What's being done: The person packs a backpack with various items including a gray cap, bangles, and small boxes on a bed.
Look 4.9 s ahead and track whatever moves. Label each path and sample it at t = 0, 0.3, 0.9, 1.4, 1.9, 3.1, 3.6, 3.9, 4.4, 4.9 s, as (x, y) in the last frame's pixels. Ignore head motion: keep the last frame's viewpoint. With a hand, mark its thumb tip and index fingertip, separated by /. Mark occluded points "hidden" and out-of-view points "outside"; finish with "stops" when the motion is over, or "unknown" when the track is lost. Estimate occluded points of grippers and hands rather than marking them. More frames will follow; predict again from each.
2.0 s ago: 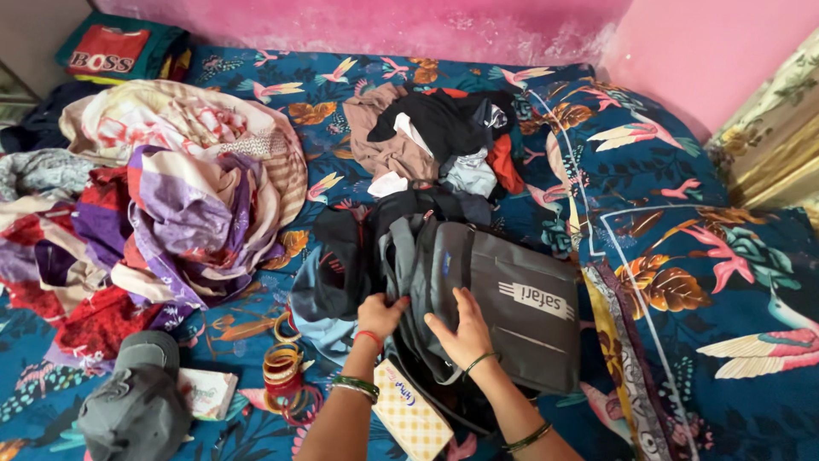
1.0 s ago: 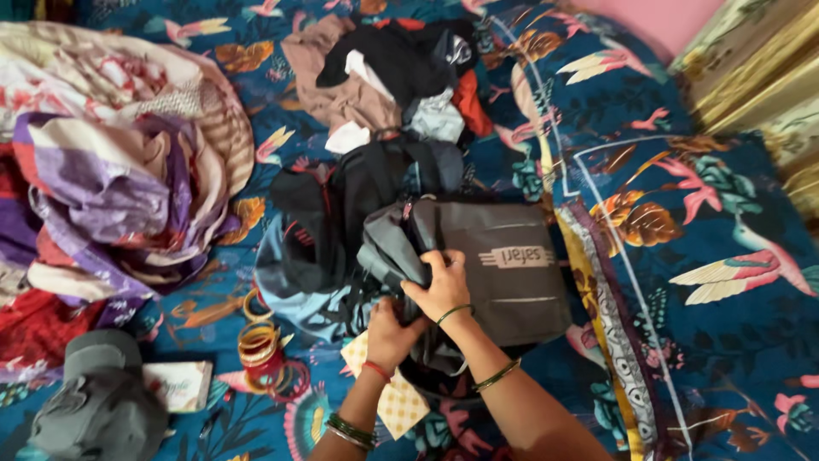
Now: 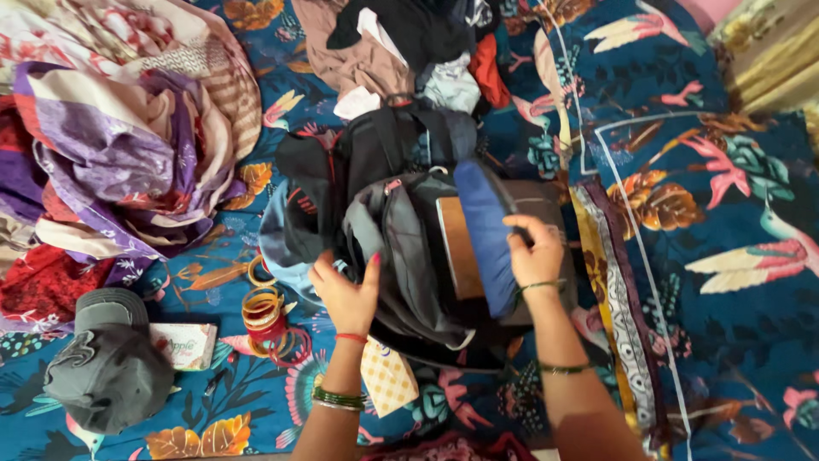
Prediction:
gray Safari backpack: (454, 262) (463, 249) (457, 237) (455, 231) (448, 232) (434, 249) (435, 235) (439, 238) (429, 228) (439, 214)
left hand: (378, 259)/(335, 253) (409, 217)/(385, 174) (359, 224)/(367, 197) (442, 281)/(434, 267) (498, 309)/(490, 309) (425, 181)/(441, 184) (430, 173)/(436, 179) (431, 179)/(438, 184) (405, 148)/(413, 151) (379, 163)/(386, 162)
right hand: (513, 236)/(510, 221) (453, 251)/(450, 234) (414, 218)/(439, 223) (442, 238)/(450, 242) (525, 221)/(526, 210) (447, 186)/(444, 171) (448, 175)/(448, 175) (447, 185)/(451, 185) (450, 178)/(452, 179) (407, 175)/(407, 170)

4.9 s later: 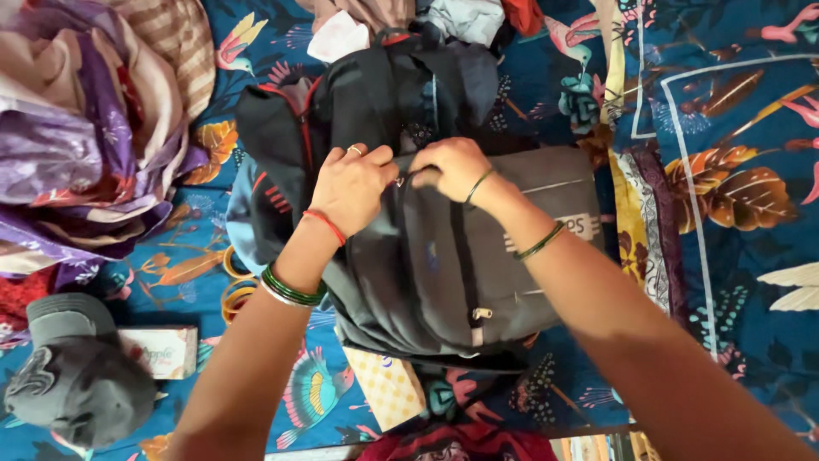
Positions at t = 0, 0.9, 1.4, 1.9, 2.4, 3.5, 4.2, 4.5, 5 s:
gray Safari backpack: (461, 250) (487, 276) (500, 285) (491, 302) (485, 284) (481, 327) (481, 322) (495, 337) (520, 330)
left hand: (378, 184)/(388, 182) (462, 371)/(462, 361) (544, 376)/(536, 372) (404, 252)/(400, 232) (368, 235)/(375, 230) (389, 344)/(388, 344) (436, 428)/(438, 420) (447, 408)/(445, 410) (459, 432)/(464, 425)
right hand: (416, 183)/(417, 174) (466, 282)/(458, 286) (496, 297)/(489, 295) (504, 320)/(491, 320) (396, 231)/(380, 211) (407, 320)/(397, 317) (404, 307)/(399, 309) (430, 346)/(424, 338) (470, 386)/(458, 388)

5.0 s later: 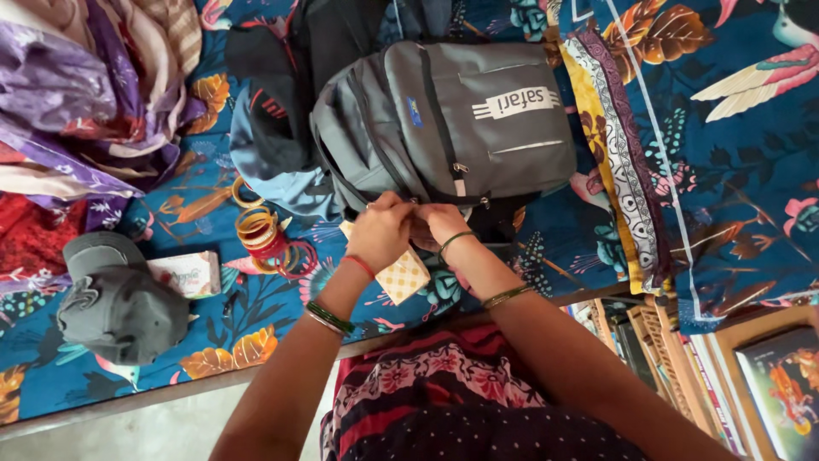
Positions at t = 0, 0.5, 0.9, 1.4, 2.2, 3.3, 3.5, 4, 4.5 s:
gray Safari backpack: (442, 125) (445, 130) (444, 113) (434, 116) (425, 131) (435, 140) (431, 147) (425, 128) (417, 155)
left hand: (405, 217)/(409, 212) (400, 175)/(404, 175) (414, 133)/(418, 134) (395, 114)/(397, 111) (348, 119)/(302, 113) (372, 82)/(374, 62) (371, 103)/(381, 89) (351, 99)/(358, 93) (321, 83)/(339, 80)
right hand: (418, 206)/(410, 214) (420, 197)/(420, 206) (446, 171)/(447, 178) (442, 205)/(439, 210) (362, 146)/(365, 147) (460, 115)/(457, 103) (439, 118)/(438, 102) (382, 84)/(385, 95) (351, 99)/(342, 93)

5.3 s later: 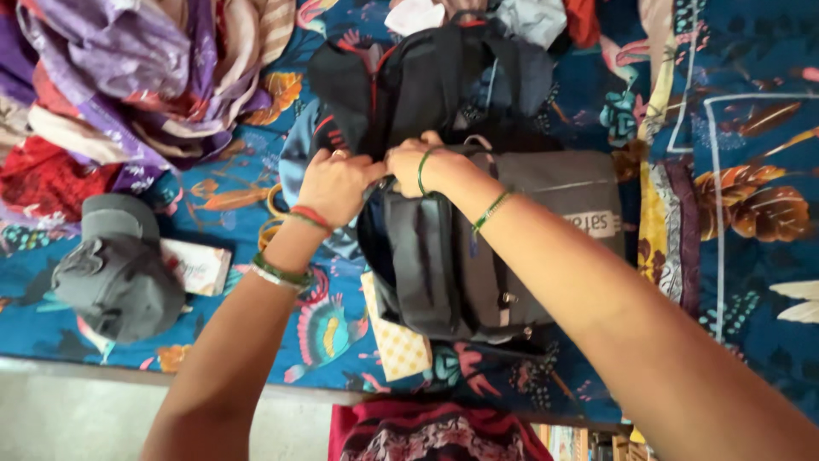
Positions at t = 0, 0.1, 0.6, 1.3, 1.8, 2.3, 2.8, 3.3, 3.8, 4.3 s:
gray Safari backpack: (489, 241) (489, 245) (510, 247) (501, 244) (506, 245) (509, 233) (546, 246) (515, 218) (510, 208) (516, 225)
left hand: (361, 182)/(384, 173) (364, 183)/(386, 174) (397, 302)/(410, 296) (388, 300)/(381, 302) (390, 301)/(385, 305) (461, 319)/(457, 315) (477, 274)/(448, 266) (466, 209)/(403, 189) (434, 191)/(392, 204) (429, 206)/(395, 216)
right hand: (403, 189)/(400, 180) (399, 185)/(402, 176) (478, 136)/(475, 130) (407, 272)/(389, 268) (395, 256)/(399, 261) (431, 245)/(426, 248) (547, 246)/(556, 224) (614, 248)/(630, 246) (617, 234)/(618, 244) (645, 222)/(638, 238)

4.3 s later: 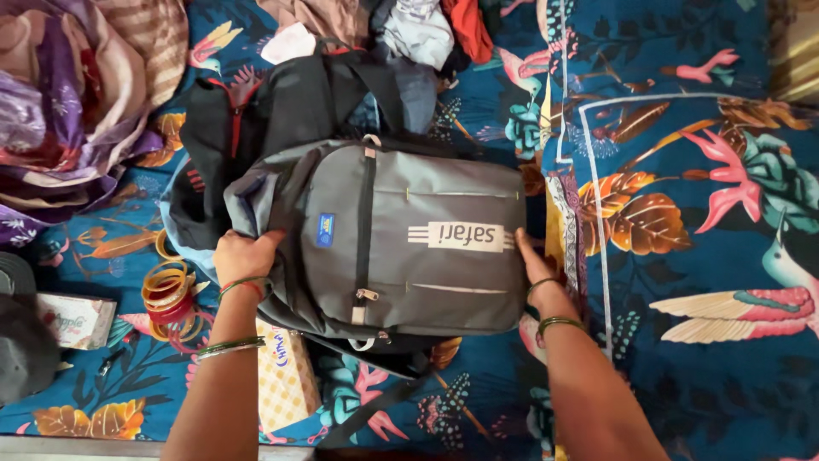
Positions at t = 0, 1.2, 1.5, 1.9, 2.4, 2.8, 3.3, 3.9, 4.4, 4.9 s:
gray Safari backpack: (384, 243) (597, 369) outside outside hidden outside outside outside outside outside
left hand: (277, 232)/(248, 243) (569, 353)/(613, 314) unknown
right hand: (520, 232)/(530, 247) outside outside outside unknown

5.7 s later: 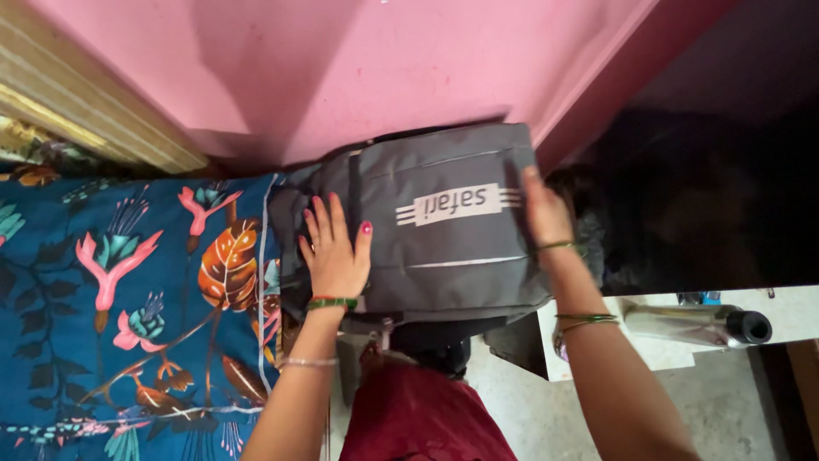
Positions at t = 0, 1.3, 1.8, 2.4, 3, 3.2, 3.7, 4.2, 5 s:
left hand: (370, 230)/(335, 198) (381, 258)/(349, 215) (312, 339)/(258, 305) outside outside outside outside outside outside
right hand: (528, 174)/(532, 194) (401, 251)/(428, 207) (323, 334)/(346, 278) outside outside outside outside outside outside

